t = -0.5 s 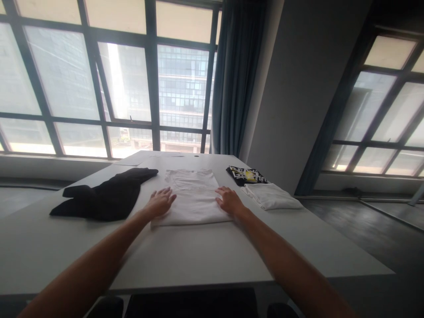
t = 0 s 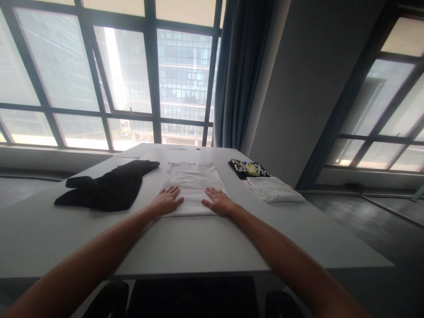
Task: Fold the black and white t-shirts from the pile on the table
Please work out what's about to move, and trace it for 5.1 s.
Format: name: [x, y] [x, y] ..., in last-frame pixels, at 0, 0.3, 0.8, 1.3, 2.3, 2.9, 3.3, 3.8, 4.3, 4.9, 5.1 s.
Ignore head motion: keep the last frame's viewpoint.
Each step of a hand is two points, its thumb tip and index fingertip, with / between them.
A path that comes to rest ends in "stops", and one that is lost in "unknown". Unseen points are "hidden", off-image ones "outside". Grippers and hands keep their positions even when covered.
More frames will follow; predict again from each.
left hand: [183, 198]/[180, 189] [174, 192]/[170, 184] [187, 197]/[188, 190] [171, 186]/[172, 182] [172, 186]/[172, 183] [172, 186]/[173, 184] [172, 186]/[173, 184] [171, 185]/[172, 184] [167, 184]/[166, 181] [165, 178]/[163, 179] [168, 181]/[166, 182]
right hand: [203, 200]/[206, 190] [211, 195]/[216, 187] [202, 188]/[202, 182] [203, 182]/[202, 182] [202, 183]/[202, 183] [201, 183]/[199, 183] [201, 180]/[199, 179] [200, 184]/[201, 179] [210, 183]/[211, 182] [215, 181]/[216, 180] [216, 181]/[217, 181]

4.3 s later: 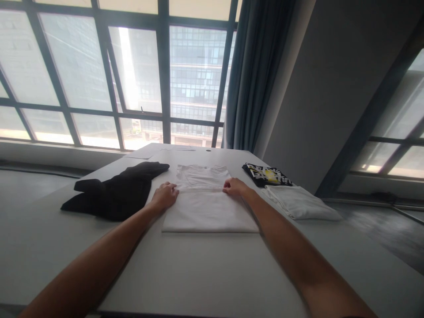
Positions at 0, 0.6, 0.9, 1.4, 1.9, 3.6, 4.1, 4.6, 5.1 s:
white t-shirt: [204, 199] [205, 199] [205, 200] [205, 199] [205, 199] [209, 197] [207, 187] [202, 199] [201, 200]
left hand: [177, 190]/[176, 187] [176, 183]/[173, 185] [178, 187]/[176, 188] [178, 183]/[177, 184] [190, 189]/[189, 186] unknown
right hand: [224, 191]/[225, 190] [230, 189]/[231, 188] [231, 189]/[232, 189] [231, 189]/[231, 187] [230, 187]/[228, 185] [242, 207]/[237, 204] [242, 174]/[240, 175] [231, 196]/[229, 190] [229, 196]/[229, 193]

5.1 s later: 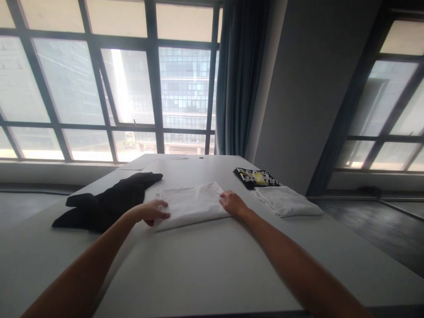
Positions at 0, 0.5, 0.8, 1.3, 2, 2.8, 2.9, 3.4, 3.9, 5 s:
white t-shirt: [192, 206] [192, 206] [192, 206] [191, 207] [194, 205] [191, 205] [191, 205] [191, 205] [191, 205] [217, 202]
left hand: [170, 216]/[167, 206] [168, 215]/[167, 204] [167, 198]/[167, 192] [170, 199]/[169, 192] [181, 206]/[178, 199] [179, 202]/[177, 197] [178, 202]/[174, 196] [173, 200]/[165, 194] [171, 200]/[168, 193] [178, 212]/[171, 200]
right hand: [221, 200]/[220, 197] [220, 199]/[220, 198] [220, 200]/[219, 198] [219, 201]/[218, 198] [222, 201]/[222, 199] [178, 204]/[180, 196] [176, 202]/[179, 194] [210, 191]/[214, 187] [208, 192]/[212, 187] [240, 181]/[241, 176]

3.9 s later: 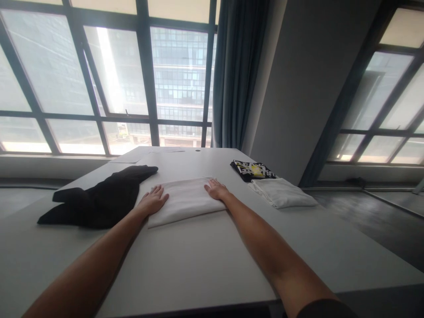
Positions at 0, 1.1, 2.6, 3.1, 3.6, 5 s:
white t-shirt: [187, 201] [216, 196] [290, 194] [288, 194] [286, 194] [283, 194]
left hand: [167, 194]/[163, 187] [175, 206]/[168, 194] [174, 202]/[168, 194] unknown
right hand: [205, 185]/[209, 180] [238, 174]/[239, 169] [249, 186]/[257, 182] unknown

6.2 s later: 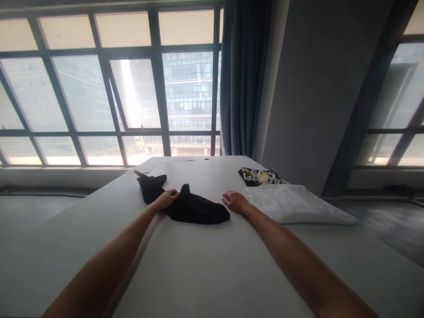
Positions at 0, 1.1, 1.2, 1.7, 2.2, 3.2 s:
black t-shirt: [184, 204] [212, 226] [209, 222] [204, 223] [204, 209] [202, 225]
left hand: [180, 194]/[178, 198] [186, 182]/[186, 185] [162, 170]/[163, 173] [145, 168]/[146, 171] [178, 210]/[169, 211] [164, 188]/[165, 183]
right hand: [223, 200]/[222, 198] [214, 202]/[213, 204] [209, 208]/[208, 210] [222, 197]/[220, 195] [243, 175]/[241, 171] [219, 198]/[222, 198]

